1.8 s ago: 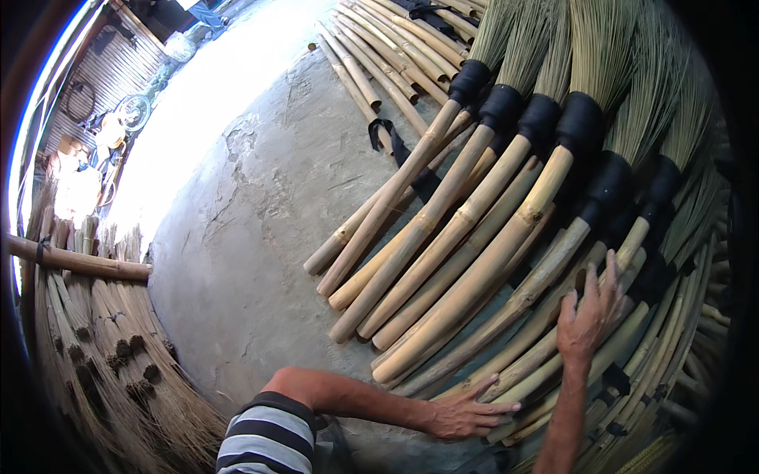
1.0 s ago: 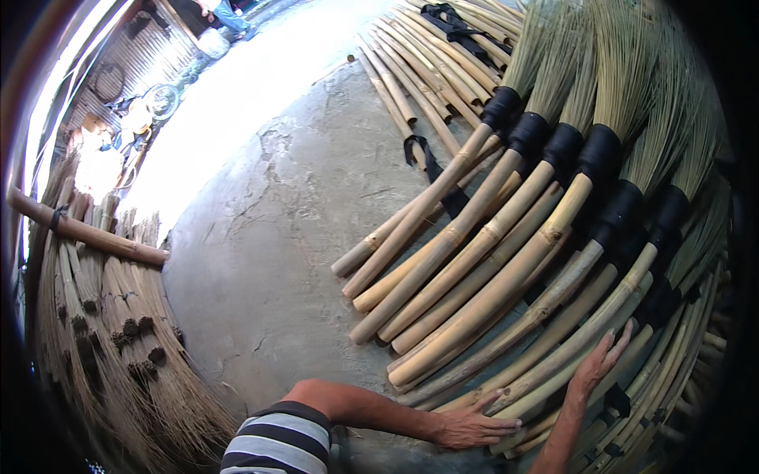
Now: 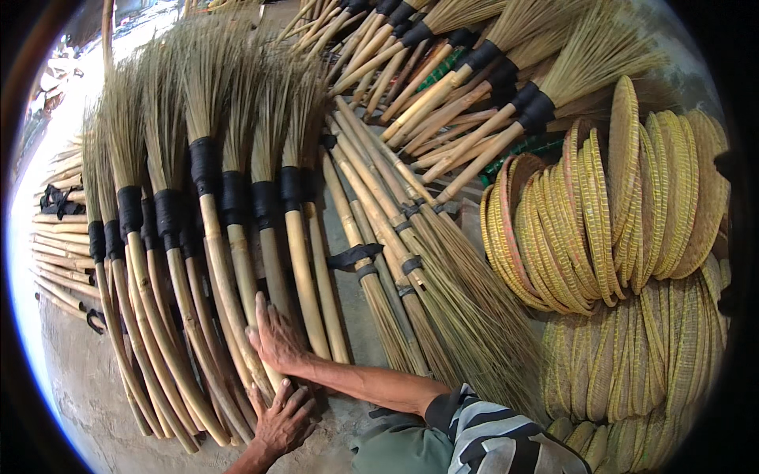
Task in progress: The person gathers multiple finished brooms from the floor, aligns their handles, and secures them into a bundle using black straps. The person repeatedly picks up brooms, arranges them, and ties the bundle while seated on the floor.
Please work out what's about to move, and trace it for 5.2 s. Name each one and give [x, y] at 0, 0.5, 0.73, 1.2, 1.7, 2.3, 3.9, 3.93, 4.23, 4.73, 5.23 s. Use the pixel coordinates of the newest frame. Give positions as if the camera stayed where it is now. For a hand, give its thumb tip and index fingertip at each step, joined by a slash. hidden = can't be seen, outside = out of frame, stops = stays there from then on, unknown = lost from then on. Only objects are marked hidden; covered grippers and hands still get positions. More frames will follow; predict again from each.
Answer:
grass broom with brownish bamboo handle and black binding: [536, 113] [536, 113] [536, 113] [536, 113] [569, 95] outside [169, 198] [170, 197] [179, 187] [188, 209] [182, 189]
left hand: [316, 427]/[310, 405] [245, 350]/[238, 312] [275, 343]/[272, 310] [281, 346]/[279, 319] [284, 338]/[282, 315] [252, 176]/[244, 115] [187, 239]/[146, 200] [188, 239]/[150, 195] [194, 216]/[157, 170] [203, 223]/[197, 183] [205, 214]/[202, 195]
right hand: [249, 330]/[262, 293] [452, 203]/[450, 201] [480, 188]/[482, 194] [486, 155]/[497, 157] [525, 114]/[528, 116] [262, 308]/[262, 282] [210, 350]/[224, 339] [213, 352]/[228, 341] [210, 350]/[232, 342] [241, 359]/[247, 356] [367, 379]/[365, 379]

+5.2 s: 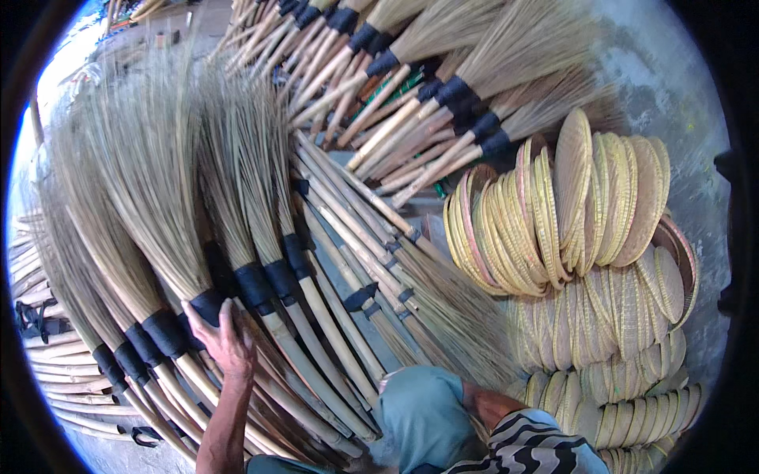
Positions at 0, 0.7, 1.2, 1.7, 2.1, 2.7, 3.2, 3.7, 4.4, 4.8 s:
grass broom with brownish bamboo handle and black binding: [209, 308] [200, 319] [205, 311] [206, 308] [207, 306] [201, 316] [203, 320] [218, 323] stops
grass broom with greyish bamboo handle and black binding: [457, 95] [457, 95] [457, 95] [493, 100] [578, 133] [316, 247] [240, 295] [250, 299] stops
left hand: [235, 317]/[225, 301] [223, 333]/[216, 313] [236, 326]/[222, 308] [237, 326]/[222, 304] [238, 318]/[225, 300] [232, 332]/[204, 302] [228, 337]/[206, 315] [266, 302]/[266, 275] [253, 307]/[245, 294] [259, 309]/[253, 296]
right hand: [401, 391]/[397, 391] [410, 131]/[417, 132] [420, 111]/[420, 117] [460, 101]/[456, 109] [535, 114]/[537, 133] [298, 285]/[293, 266] [259, 348]/[261, 351] [254, 354]/[244, 339] [346, 259]/[342, 254] [402, 91]/[406, 98]

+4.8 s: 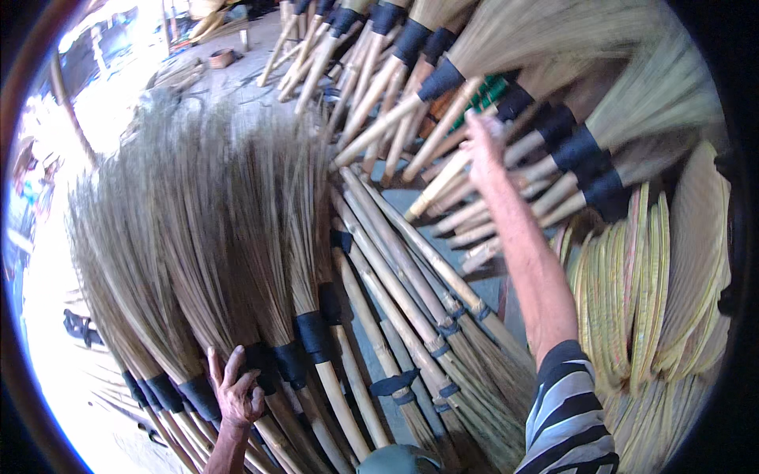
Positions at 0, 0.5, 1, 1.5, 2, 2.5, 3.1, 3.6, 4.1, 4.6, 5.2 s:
grass broom with greyish bamboo handle and black binding: [257, 367] [261, 370] [262, 371] [265, 367] [232, 416] [232, 416] [232, 416] hidden hidden hidden hidden
grass broom with thick bamboo handle and wide black binding: [441, 81] [441, 81] [440, 127] [717, 251] outside [224, 379] [215, 392] [226, 381] [201, 403] [186, 404] [179, 403]
grass broom with long bamboo handle and black binding: hidden hidden [499, 129] [632, 267] [461, 393] [336, 430] [394, 397] [245, 408] [227, 391] [230, 387] [236, 395]
left hand: [258, 390]/[256, 374] [277, 382]/[272, 376] [272, 376]/[269, 367] [287, 380]/[278, 355] unknown
right hand: [469, 112]/[476, 122] [512, 24]/[516, 47] [556, 93]/[547, 99] unknown

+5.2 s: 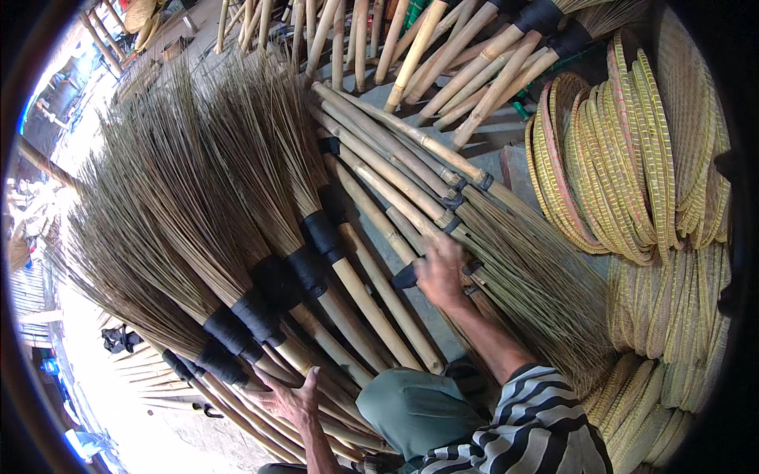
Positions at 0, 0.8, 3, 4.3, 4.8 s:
grass broom with thick bamboo handle and wide black binding: [221, 361] [216, 366] [228, 357] [234, 354] [226, 358]
grass broom with long bamboo handle and black binding: [257, 315] [257, 315] [257, 315] [257, 315] [273, 314]
greenish grass broom with bamboo handle and black binding: [540, 17] [540, 17] hidden [261, 365] [262, 347]
left hand: [316, 370]/[250, 368] [309, 377]/[247, 373] [325, 359]/[261, 363] [279, 377]/[249, 371] [301, 374]/[250, 369]
right hand: [419, 264]/[426, 235] [428, 299]/[415, 283] unknown

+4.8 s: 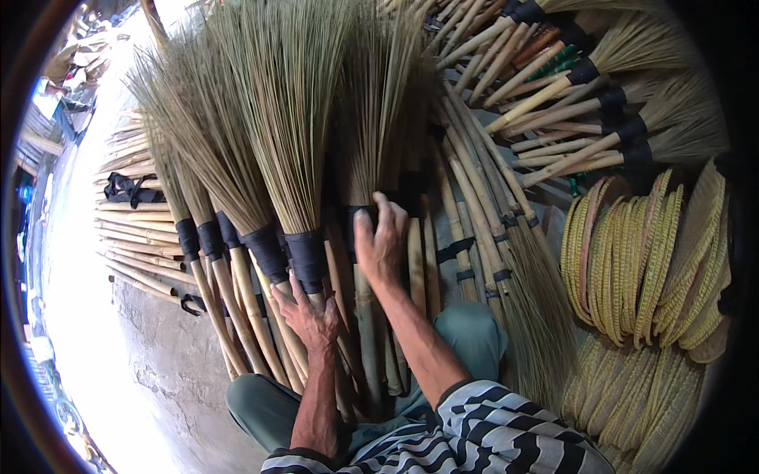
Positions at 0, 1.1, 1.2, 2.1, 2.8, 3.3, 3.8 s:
grass broom with long bamboo handle and black binding: [361, 228] [360, 198] [350, 196] hidden hidden hidden hidden
left hand: [331, 299]/[290, 272] [329, 287]/[281, 268] [321, 285]/[277, 267] [327, 296]/[275, 271] [349, 294]/[291, 277] [326, 291]/[297, 279] [322, 292]/[293, 277]
right hand: [352, 218]/[374, 197] [323, 193]/[345, 172] [320, 204]/[342, 184] [553, 148]/[559, 150] [593, 142]/[585, 143] [586, 133]/[579, 136] [586, 130]/[594, 143]

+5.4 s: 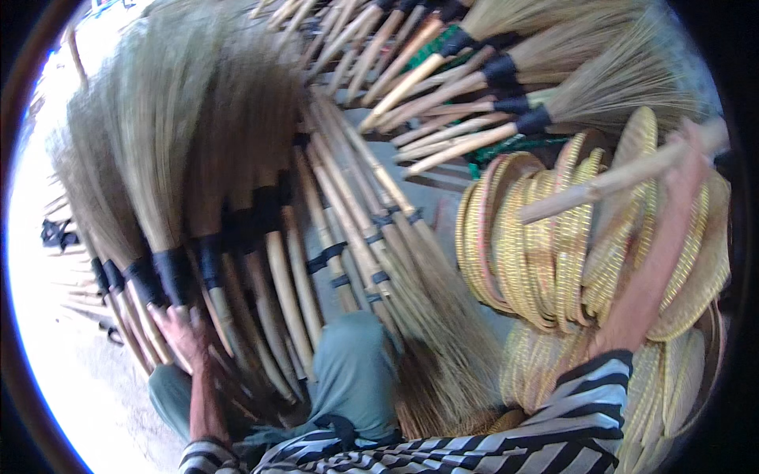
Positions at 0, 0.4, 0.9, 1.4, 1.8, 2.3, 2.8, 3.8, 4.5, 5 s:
greenish grass broom with bamboo handle and black binding: [176, 275] [182, 268] [193, 270] [207, 264] [190, 261] [193, 219] [174, 213] [184, 234] stops
grass broom with tan bamboo handle and black binding: hidden hidden [118, 279] [114, 288] [108, 293] [122, 284] [113, 289] [137, 276] [144, 270] [144, 269]
slim stick broom with bamboo handle and narrow band: [339, 281] [339, 281] [339, 281] [339, 281] [339, 281] [339, 281] [339, 281] [339, 281] [337, 282] [445, 286]
left hand: [189, 309]/[175, 306] [205, 301]/[189, 306] [165, 317]/[167, 300] [186, 303]/[171, 292] [202, 318]/[170, 299] [200, 321]/[173, 300] [190, 323]/[167, 308] [163, 317]/[149, 302] [160, 318]/[150, 308] [160, 319]/[150, 308]
right hand: [674, 115]/[677, 123] [245, 189]/[252, 105] [167, 319]/[178, 296] [191, 261]/[216, 225] [174, 254]/[190, 194] [185, 234]/[204, 185] [167, 229]/[182, 171] [198, 241]/[203, 211] [339, 312]/[351, 288] [465, 323]/[472, 292]

